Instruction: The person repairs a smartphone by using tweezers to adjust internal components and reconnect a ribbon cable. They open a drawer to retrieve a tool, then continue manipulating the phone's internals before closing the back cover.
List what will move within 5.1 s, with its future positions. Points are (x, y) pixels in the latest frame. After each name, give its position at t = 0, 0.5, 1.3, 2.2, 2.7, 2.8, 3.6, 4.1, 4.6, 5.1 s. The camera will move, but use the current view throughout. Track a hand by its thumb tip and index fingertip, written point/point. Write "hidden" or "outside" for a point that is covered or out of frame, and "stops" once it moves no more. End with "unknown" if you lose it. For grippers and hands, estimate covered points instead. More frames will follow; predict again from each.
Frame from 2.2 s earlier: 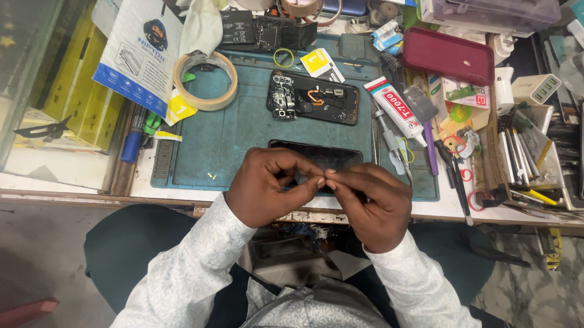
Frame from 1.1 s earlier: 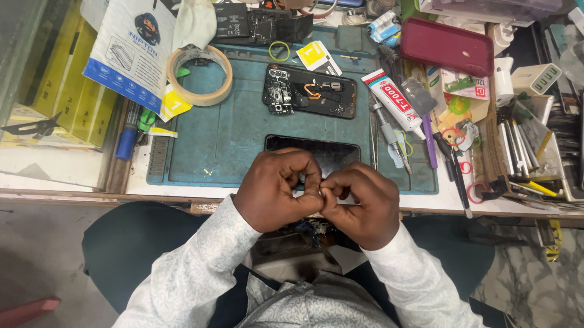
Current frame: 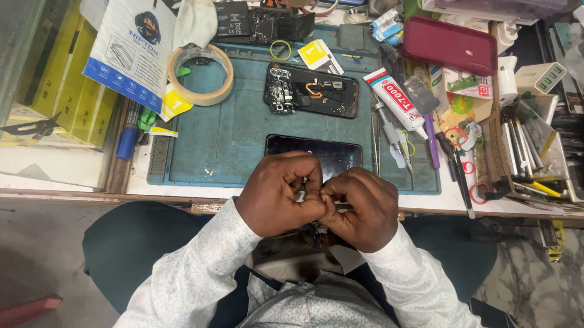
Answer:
black Vivo smartphone with exposed battery: (314, 155) (314, 155) (318, 161) (325, 165) (324, 164) (325, 165) (336, 160) (329, 158) (323, 164) (325, 162)
left hand: (321, 201)/(304, 193) (265, 158)/(260, 154) (281, 184)/(276, 129) (289, 156)/(289, 135) (291, 149)/(294, 131) (291, 150)/(294, 131) (292, 155)/(295, 118) (285, 139)/(306, 131) (289, 144)/(302, 127) (292, 144)/(302, 127)
right hand: (316, 193)/(331, 189) (376, 157)/(378, 162) (349, 179)/(360, 138) (362, 173)/(372, 159) (369, 159)/(370, 153) (370, 157)/(369, 151) (363, 177)/(373, 168) (356, 187)/(356, 186) (335, 204)/(348, 184) (335, 199)/(354, 164)

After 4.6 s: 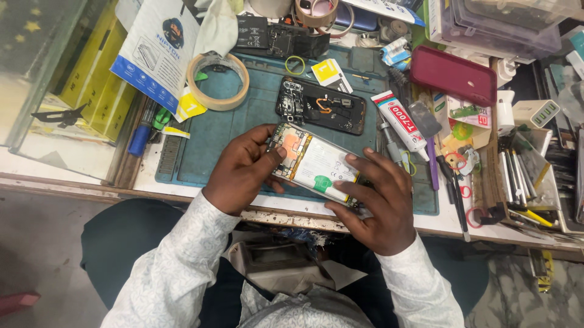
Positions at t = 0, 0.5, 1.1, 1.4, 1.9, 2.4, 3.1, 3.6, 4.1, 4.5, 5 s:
black Vivo smartphone with exposed battery: (318, 165) (320, 163) (321, 163) (322, 163) (324, 166) (315, 160) (334, 161) (333, 163) (334, 172) stops
left hand: (284, 149)/(295, 134) (286, 149)/(295, 133) (288, 147)/(298, 134) (284, 142)/(297, 133) (276, 133)/(294, 125) (269, 113)/(289, 120) (301, 163)/(294, 131) (297, 157)/(283, 161) (293, 178)/(270, 173) (294, 185)/(271, 177) (296, 183)/(272, 177)
right hand: (329, 205)/(341, 184) (328, 200)/(346, 165) (329, 199)/(345, 166) (329, 200)/(345, 169) (332, 201)/(347, 171) (325, 202)/(338, 172) (359, 188)/(355, 161) (376, 170)/(359, 174) (360, 171)/(360, 174) (365, 180)/(370, 163) (360, 176)/(368, 158)

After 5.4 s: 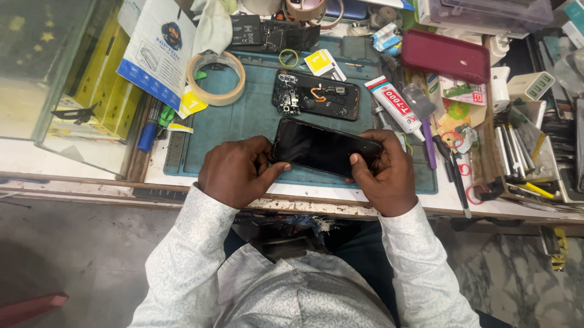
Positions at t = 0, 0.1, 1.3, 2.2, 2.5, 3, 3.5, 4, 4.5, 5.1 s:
black Vivo smartphone with exposed battery: (326, 150) (325, 149) (325, 149) (324, 146) (325, 146) (324, 147) (325, 147) (321, 150) (313, 152) (315, 154)
left hand: (286, 169)/(263, 164) (286, 167)/(264, 163) (285, 166)/(264, 161) (286, 163)/(263, 154) (286, 161)/(263, 154) (283, 160)/(260, 155) (296, 161)/(263, 153) (299, 169)/(267, 144) (284, 177)/(272, 129) (284, 178)/(274, 130)
right hand: (351, 157)/(360, 139) (351, 156)/(360, 139) (352, 154)/(360, 138) (352, 154)/(361, 138) (353, 154)/(361, 138) (347, 159)/(361, 142) (353, 155)/(363, 143) (352, 163)/(355, 152) (338, 174)/(343, 163) (338, 181)/(339, 163)

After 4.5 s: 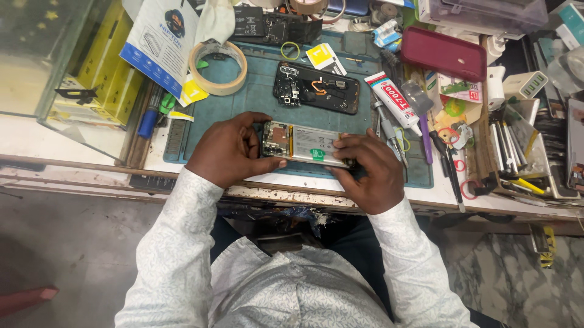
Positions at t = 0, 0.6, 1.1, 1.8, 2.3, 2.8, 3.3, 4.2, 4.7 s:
left hand: (279, 169)/(267, 121) (279, 170)/(270, 122) (278, 168)/(268, 118) (281, 170)/(271, 115) (283, 166)/(268, 118) (283, 157)/(270, 117) (269, 137)/(273, 108) (264, 138)/(267, 106) (265, 136)/(267, 107)
right hand: (333, 167)/(339, 156) (334, 174)/(335, 156) (369, 153)/(363, 137) (359, 149)/(354, 140) (351, 149)/(348, 141) (348, 148)/(352, 140) (353, 149)/(354, 143) stops

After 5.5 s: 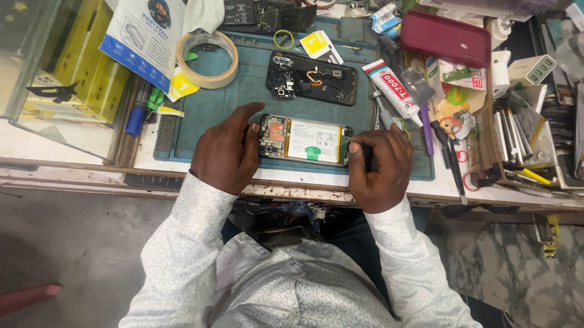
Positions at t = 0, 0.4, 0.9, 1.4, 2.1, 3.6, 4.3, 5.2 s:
left hand: (254, 124)/(260, 104) (255, 123)/(262, 106) (264, 136)/(264, 109) (272, 139)/(269, 111) stops
right hand: (356, 144)/(358, 141) (351, 146)/(364, 141) (337, 147)/(349, 145) (295, 139)/(300, 130) (297, 139)/(300, 131) (299, 157)/(303, 152) (299, 156)/(301, 150) (296, 149)/(299, 146)

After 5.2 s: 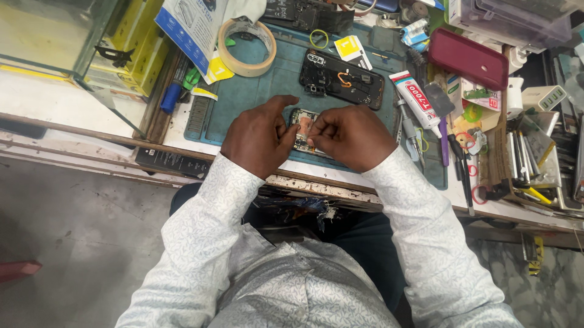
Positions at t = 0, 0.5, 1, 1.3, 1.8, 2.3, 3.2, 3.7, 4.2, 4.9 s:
right hand: (313, 143)/(316, 141) (315, 142)/(319, 138) (325, 139)/(321, 132) (317, 143)/(322, 143) (314, 144)/(320, 143) (317, 143)/(321, 142) (313, 144)/(317, 134) stops

